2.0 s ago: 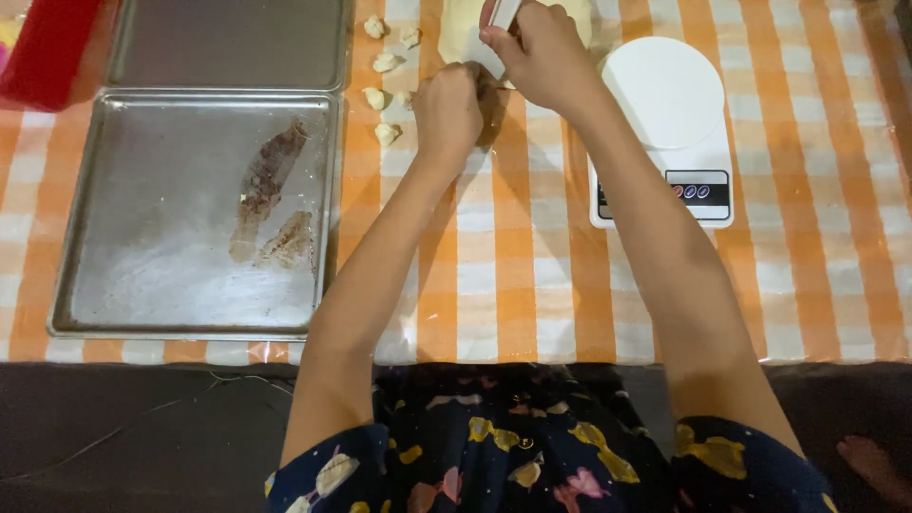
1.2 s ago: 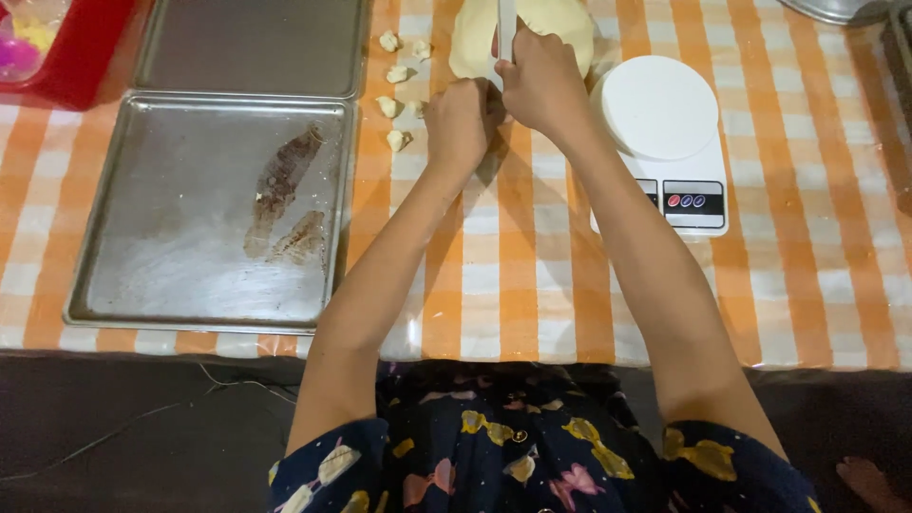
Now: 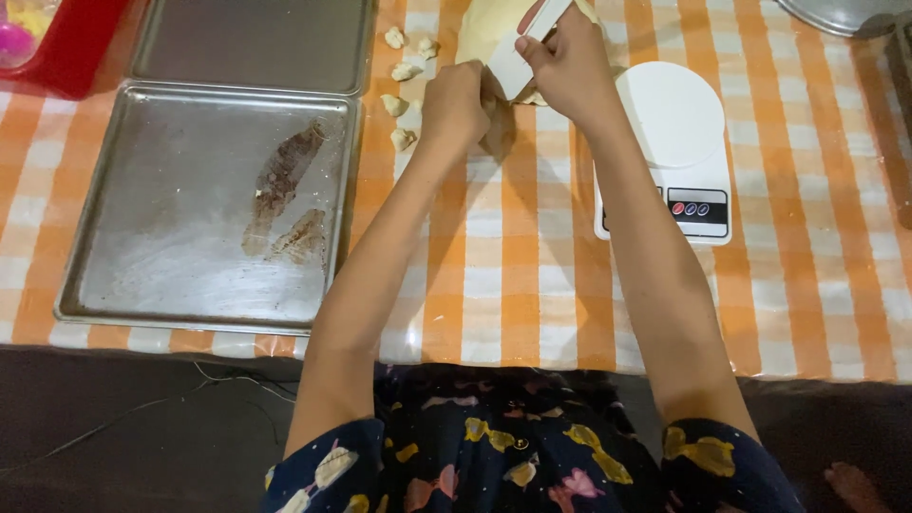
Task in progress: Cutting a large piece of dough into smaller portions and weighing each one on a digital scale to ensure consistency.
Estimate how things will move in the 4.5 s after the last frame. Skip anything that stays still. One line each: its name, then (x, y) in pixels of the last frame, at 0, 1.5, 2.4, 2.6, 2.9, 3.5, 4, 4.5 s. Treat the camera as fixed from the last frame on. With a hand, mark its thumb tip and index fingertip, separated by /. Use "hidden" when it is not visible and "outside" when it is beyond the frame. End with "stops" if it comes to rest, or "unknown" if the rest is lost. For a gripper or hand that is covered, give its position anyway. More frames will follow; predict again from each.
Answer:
white plastic spatula: (524, 43) (776, 67) (742, 106) (742, 106) (742, 106) (742, 106) (742, 106) (764, 100)
small dough piece: hidden hidden (667, 115) (667, 115) (668, 111) (531, 42) hidden hidden
left hand: (466, 100)/(491, 103) (681, 120)/(665, 96) (470, 97)/(500, 91) (473, 104)/(502, 96) (633, 132)/(647, 137) (518, 79)/(514, 53) (420, 86)/(428, 95) (486, 67)/(468, 72)
right hand: (525, 39)/(527, 28) (769, 102)/(785, 99) (744, 116)/(776, 129) (741, 111)/(767, 120) (741, 110)/(775, 127) (736, 106)/(758, 118) (735, 109)/(754, 118) (765, 113)/(776, 123)

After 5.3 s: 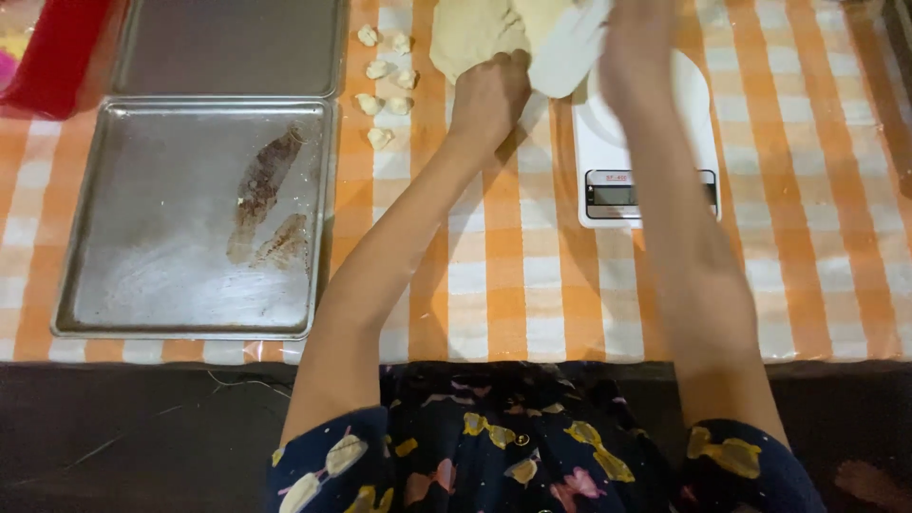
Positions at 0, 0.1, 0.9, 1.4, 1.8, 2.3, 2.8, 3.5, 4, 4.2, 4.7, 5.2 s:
white plastic spatula: (574, 43) (554, 49) (548, 33) (532, 43) (546, 40) (520, 44) (758, 55) (741, 64) (736, 71) (736, 71) (755, 62) (543, 23)
small dough piece: hidden hidden hidden hidden hidden hidden (646, 68) (646, 94) stops
left hand: (498, 86)/(508, 88) (500, 94)/(507, 92) (496, 101)/(512, 86) (500, 113)/(509, 109) (511, 105)/(503, 107) (510, 141)/(502, 124) (652, 83)/(646, 73) (489, 68)/(488, 42) (477, 60)/(495, 60) (482, 59)/(494, 61) (454, 68)/(479, 62) (461, 78)/(476, 82)
right hand: outside outside (546, 27)/(549, 26) (530, 55)/(537, 60) (541, 51)/(537, 40) (516, 63)/(529, 67) (765, 76)/(782, 30) (741, 95)/(759, 64) (737, 95)/(747, 79) (733, 91)/(748, 72) (749, 69)/(770, 44) (550, 7)/outside

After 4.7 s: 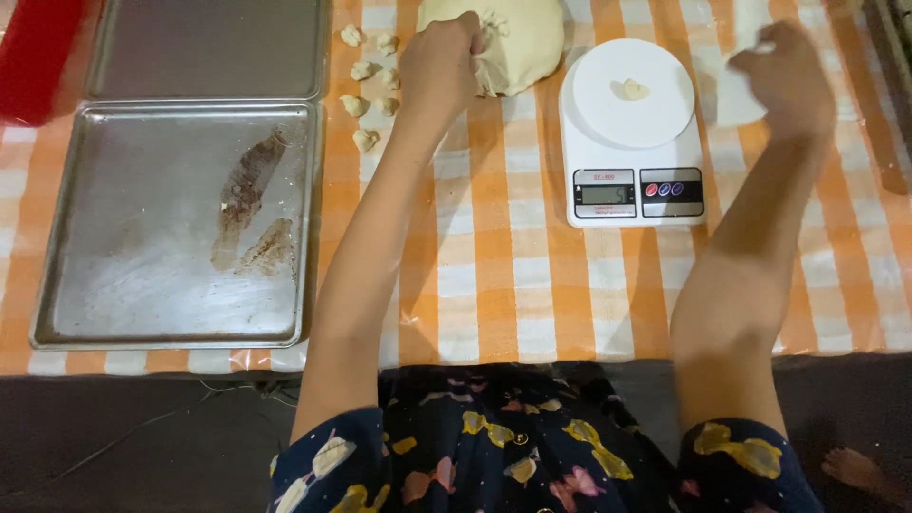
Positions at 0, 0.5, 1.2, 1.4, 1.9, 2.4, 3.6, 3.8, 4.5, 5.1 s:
white plastic spatula: (744, 57) (532, 18) (506, 36) (592, 21) (710, 70) (707, 65) (707, 65) (707, 65) (707, 65) outside
small dough piece: (633, 90) (633, 90) (633, 90) (633, 90) (633, 90) (633, 90) hidden hidden (346, 156) (343, 158)
left hand: (443, 64)/(468, 58) (450, 74)/(465, 78) (474, 117)/(477, 109) (538, 78)/(540, 84) (648, 73)/(647, 95) (516, 55)/(550, 22) (644, 104)/(655, 112) (649, 83)/(649, 92) (327, 161)/(345, 169) (498, 101)/(464, 95)
right hand: (737, 64)/(758, 38) (539, 1)/outside (497, 64)/(512, 67) (618, 11)/(609, 26) (701, 86)/(728, 67) (703, 86)/(730, 67) (704, 83)/(727, 64) (704, 81)/(726, 66) (704, 81)/(726, 66) outside

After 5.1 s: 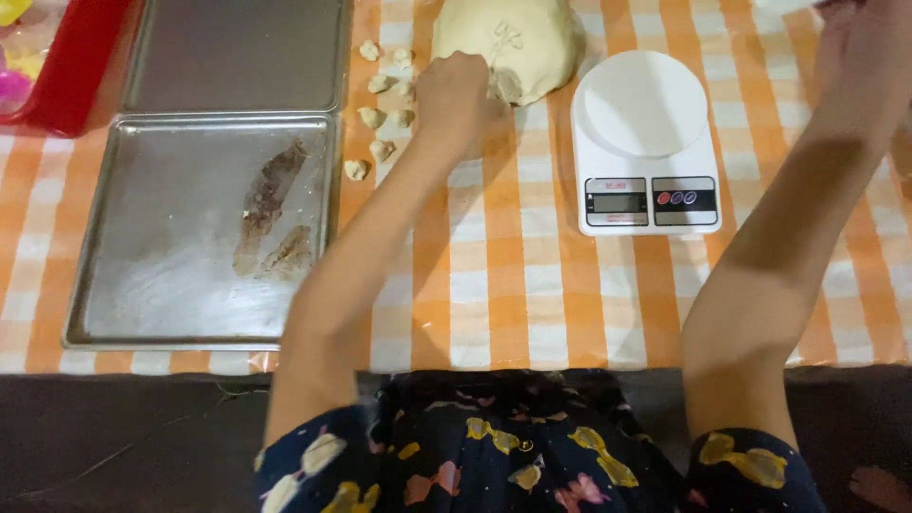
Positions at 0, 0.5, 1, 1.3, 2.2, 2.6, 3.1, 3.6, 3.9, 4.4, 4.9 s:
white plastic spatula: (791, 4) (534, 34) (513, 45) (538, 53) (740, 11) (778, 57) (778, 59) (778, 57) (773, 58) (787, 46) (539, 34)
small dough piece: hidden hidden hidden hidden (632, 90) (640, 96) (648, 101) stops
left hand: (506, 111)/(472, 105) (473, 110)/(481, 116) (470, 127)/(477, 137) (474, 112)/(467, 118) (621, 90)/(637, 109) (660, 114)/(643, 87) (458, 81)/(482, 69) (454, 91)/(481, 76) (455, 87)/(483, 73) (491, 86)/(492, 81) (500, 99)/(487, 107)
right hand: outside/(854, 5) (532, 26)/(553, 20) (506, 69)/(520, 75) (525, 65)/(547, 62) (745, 20)/outside (751, 65)/(747, 56) (751, 68)/(752, 58) (749, 64)/(752, 54) (750, 67)/(748, 57) (765, 43)/(774, 25) (527, 40)/(543, 30)

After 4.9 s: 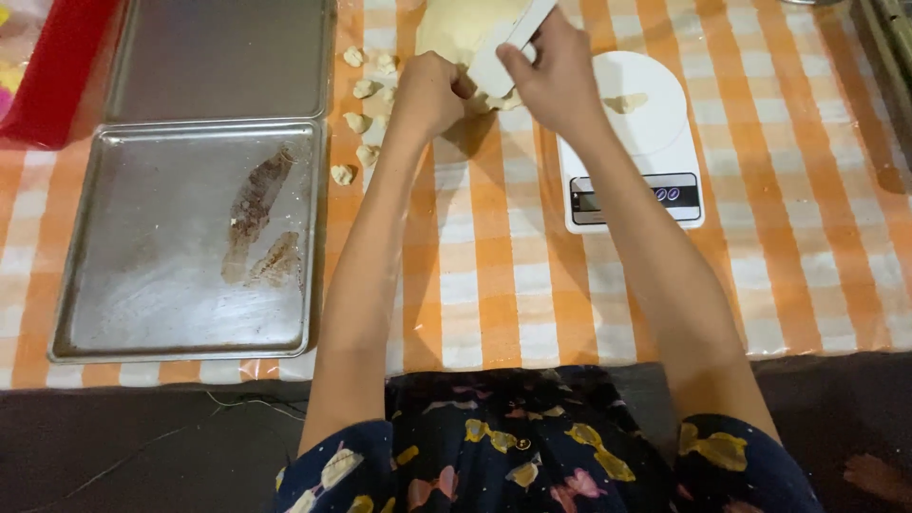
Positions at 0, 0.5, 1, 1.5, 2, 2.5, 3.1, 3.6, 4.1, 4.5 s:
white plastic spatula: (516, 40) (494, 59) (713, 32) (722, 75) (701, 77) stops
small dough piece: (630, 103) (630, 103) (630, 103) (630, 103) (630, 103) (630, 103) (579, 89) (528, 76) hidden hidden
left hand: (481, 103)/(469, 112) (478, 144)/(489, 136) (608, 93)/(606, 88) (502, 45)/(514, 32) (458, 58)/(471, 50) (467, 62)/(488, 50) (612, 121)/(632, 115) (543, 91)/(537, 90) (387, 168)/(399, 176) (469, 127)/(467, 102)
right hand: (505, 46)/(520, 35) (491, 94)/(508, 89) (732, 22)/outside (716, 92)/(747, 71) (694, 97)/(741, 91) (696, 99)/(739, 91) stops

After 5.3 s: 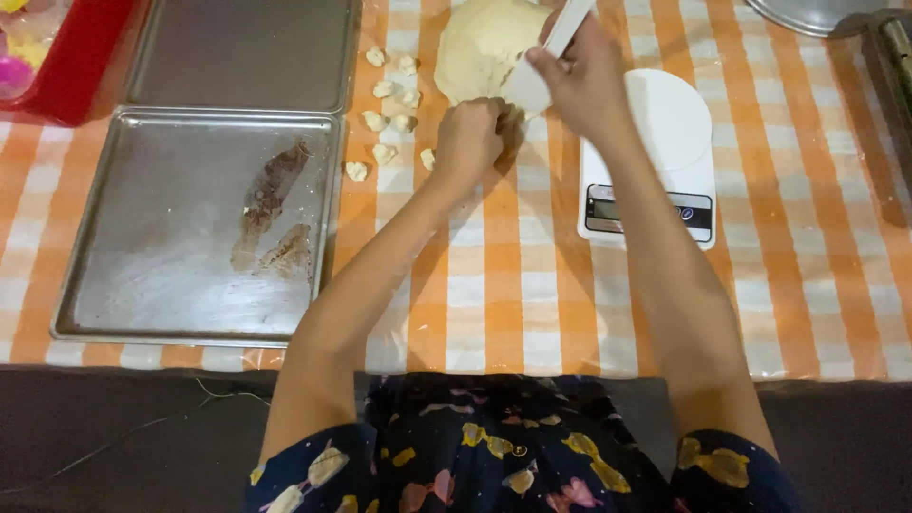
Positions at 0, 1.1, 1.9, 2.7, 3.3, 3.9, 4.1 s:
white plastic spatula: (553, 47) (536, 59) (767, 77) (748, 97) stops
left hand: (481, 133)/(490, 139) (471, 135)/(479, 141) (637, 99)/(653, 99) (503, 89)/(506, 98) (465, 131)/(497, 125) (636, 138)/(656, 136) (606, 108)/(621, 119)
right hand: (535, 45)/(552, 33) (510, 72)/(524, 76) (763, 91)/(765, 87) (752, 128)/(734, 135) (748, 141)/(734, 144) (745, 135)/(732, 144) (739, 137)/(730, 143)

